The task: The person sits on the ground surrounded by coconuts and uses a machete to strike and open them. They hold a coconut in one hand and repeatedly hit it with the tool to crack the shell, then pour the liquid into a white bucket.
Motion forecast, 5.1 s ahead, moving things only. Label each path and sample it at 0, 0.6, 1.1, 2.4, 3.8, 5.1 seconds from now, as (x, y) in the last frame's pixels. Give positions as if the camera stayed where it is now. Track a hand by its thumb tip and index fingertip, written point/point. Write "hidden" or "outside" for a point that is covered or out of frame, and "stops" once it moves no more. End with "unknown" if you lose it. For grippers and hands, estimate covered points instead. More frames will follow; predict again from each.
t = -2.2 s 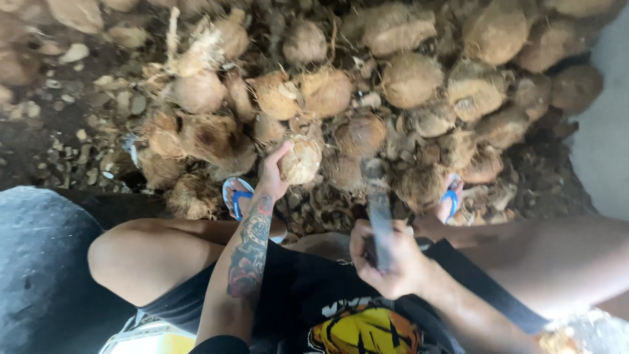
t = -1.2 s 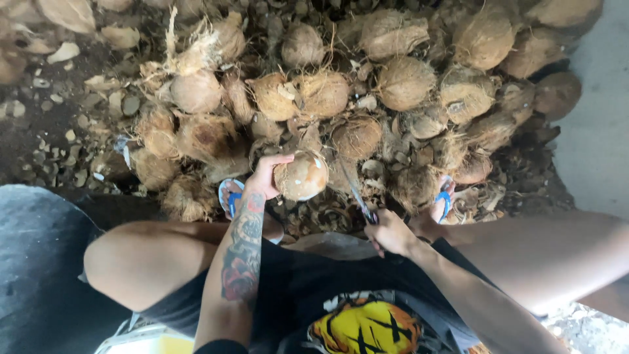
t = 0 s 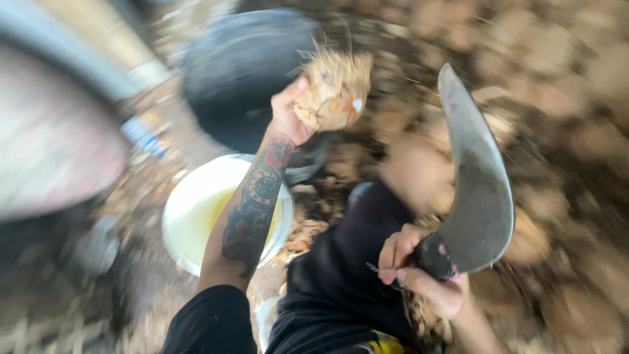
partly shelled brown coconut: (332, 91) (190, 165) (164, 172) (159, 178) (152, 184) (158, 185)
curved machete with black handle: (474, 192) (259, 211) (262, 209) (263, 205) stops
left hand: (306, 84)/(336, 75) (171, 170)/(185, 148) (158, 192)/(178, 143) (160, 191)/(168, 144) (166, 201)/(169, 148) (173, 196)/(170, 151)
right hand: (393, 278)/(402, 276) (275, 260)/(286, 265) (282, 235)/(291, 237) (281, 229)/(291, 235) (285, 234)/(290, 238) (284, 229)/(291, 235)

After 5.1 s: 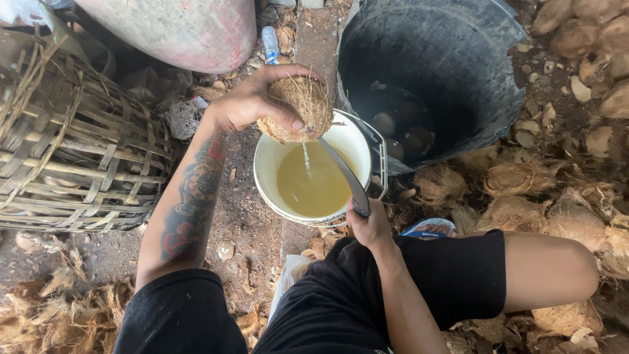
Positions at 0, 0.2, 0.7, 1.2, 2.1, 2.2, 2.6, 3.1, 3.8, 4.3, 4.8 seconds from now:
partly shelled brown coconut: (295, 109) (295, 109) (295, 102) (589, 34) (505, 339) (501, 343) (491, 334) (488, 335) (471, 328) (473, 326) (486, 322)
curved machete with black handle: (349, 179) (348, 180) (352, 176) outside outside outside outside outside outside outside outside
left hand: (303, 127)/(322, 84) (303, 129)/(322, 85) (302, 119)/(317, 74) outside (550, 339)/(520, 348) (550, 345)/(518, 353) (536, 343)/(508, 340) (529, 342)/(500, 344) (506, 326)/(488, 329) (509, 326)/(495, 326) (506, 318)/(510, 317)
right hand: (350, 210)/(353, 219) (350, 209)/(353, 219) (346, 216)/(350, 228) outside outside outside outside outside outside outside outside

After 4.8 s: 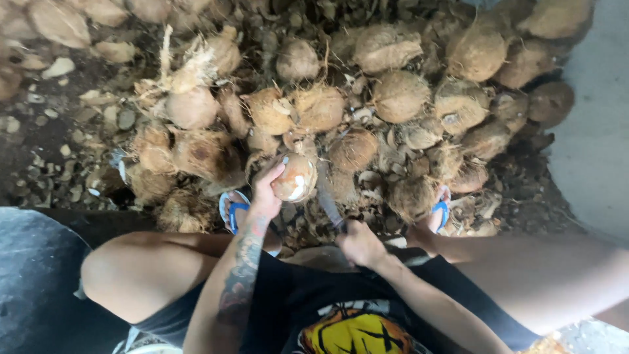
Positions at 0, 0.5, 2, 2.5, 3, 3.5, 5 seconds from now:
partly shelled brown coconut: (294, 178) (298, 184) (296, 179) (293, 186) (295, 182) (299, 198) (290, 184)
curved machete with black handle: (330, 206) (340, 209) (446, 276) (462, 272) (343, 214) (339, 210) (342, 215)
left hand: (284, 166)/(286, 155) (288, 165)/(298, 169) (282, 156)/(294, 169) (280, 164)/(296, 169) (280, 161)/(291, 158) (284, 169)/(308, 170) (271, 156)/(290, 154)
right hand: (340, 240)/(346, 254) (348, 245)/(360, 254) (350, 241)/(351, 249) (361, 258)/(371, 282) (351, 257)/(356, 258) (348, 255)/(351, 251) (350, 258)/(360, 254)

